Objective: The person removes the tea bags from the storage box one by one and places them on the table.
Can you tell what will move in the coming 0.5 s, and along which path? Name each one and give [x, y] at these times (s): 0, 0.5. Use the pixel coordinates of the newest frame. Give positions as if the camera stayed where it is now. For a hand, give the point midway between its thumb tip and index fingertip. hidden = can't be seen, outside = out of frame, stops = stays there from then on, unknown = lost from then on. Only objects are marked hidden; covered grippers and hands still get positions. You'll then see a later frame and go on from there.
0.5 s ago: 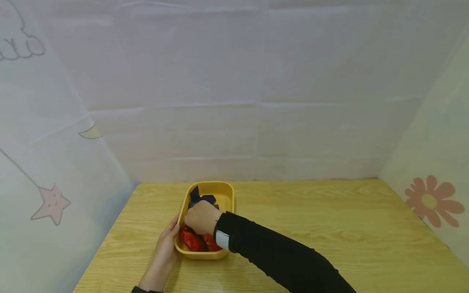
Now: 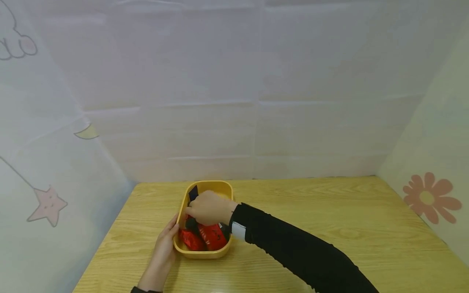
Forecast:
red tea packet: [188, 217] [211, 187]
right hand: [197, 217] [218, 190]

